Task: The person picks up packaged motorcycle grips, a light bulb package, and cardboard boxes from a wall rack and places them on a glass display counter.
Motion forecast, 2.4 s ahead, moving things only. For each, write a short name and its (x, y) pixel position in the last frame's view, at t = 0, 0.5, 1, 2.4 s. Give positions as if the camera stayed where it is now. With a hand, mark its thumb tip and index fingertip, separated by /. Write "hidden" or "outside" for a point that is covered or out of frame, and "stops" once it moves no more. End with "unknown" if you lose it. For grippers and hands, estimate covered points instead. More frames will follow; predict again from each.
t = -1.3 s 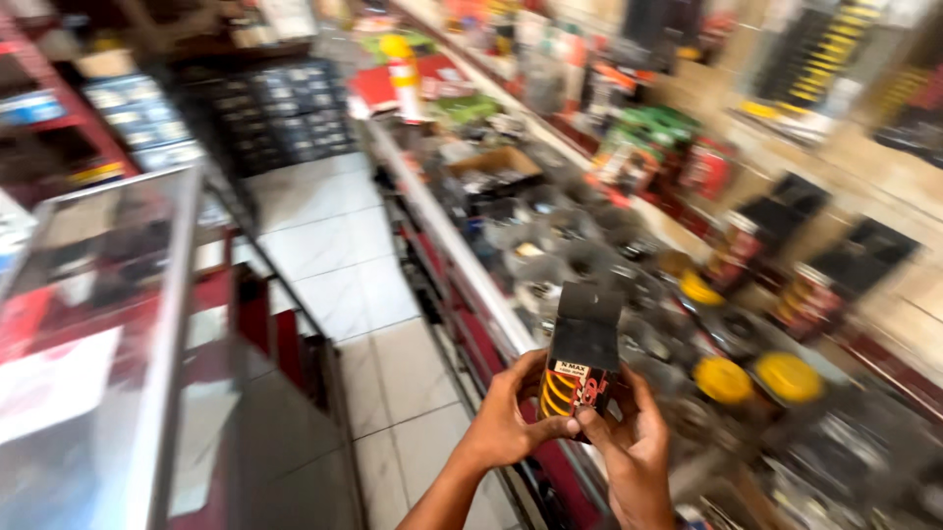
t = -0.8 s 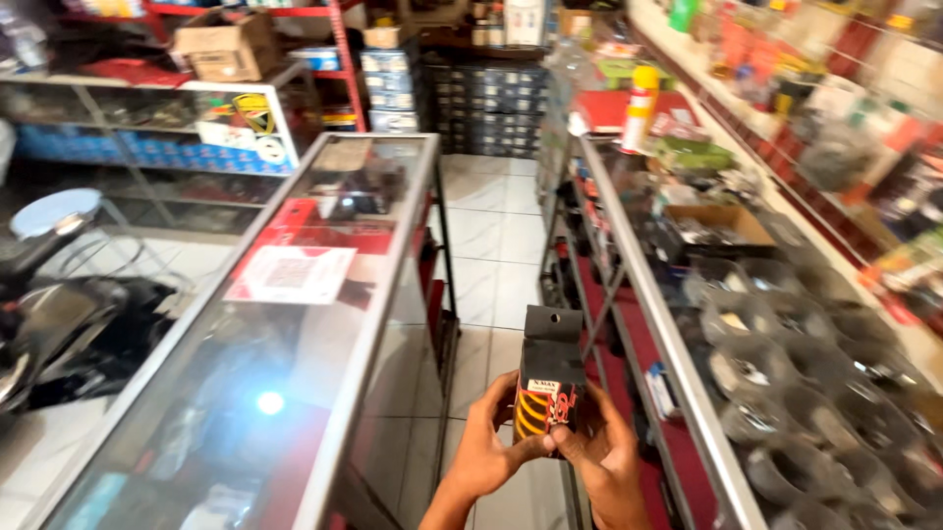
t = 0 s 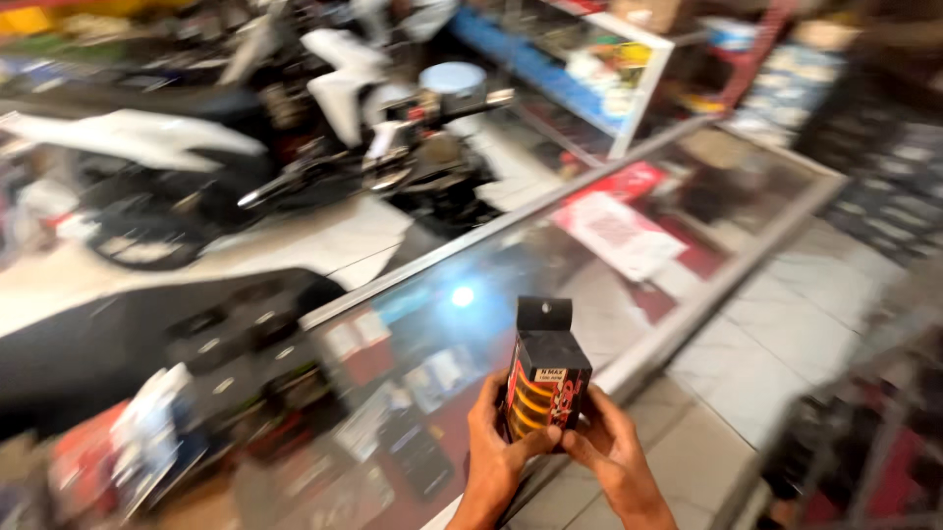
black box with yellow spring graphic: (544, 380) (467, 391) (370, 353) (333, 351)
left hand: (561, 429)/(532, 369) (496, 442)/(444, 383) (369, 403)/(304, 347) (347, 383)/(286, 352)
right hand: (562, 431)/(560, 382) (488, 441)/(475, 385) (402, 388)/(383, 332) (360, 379)/(339, 329)

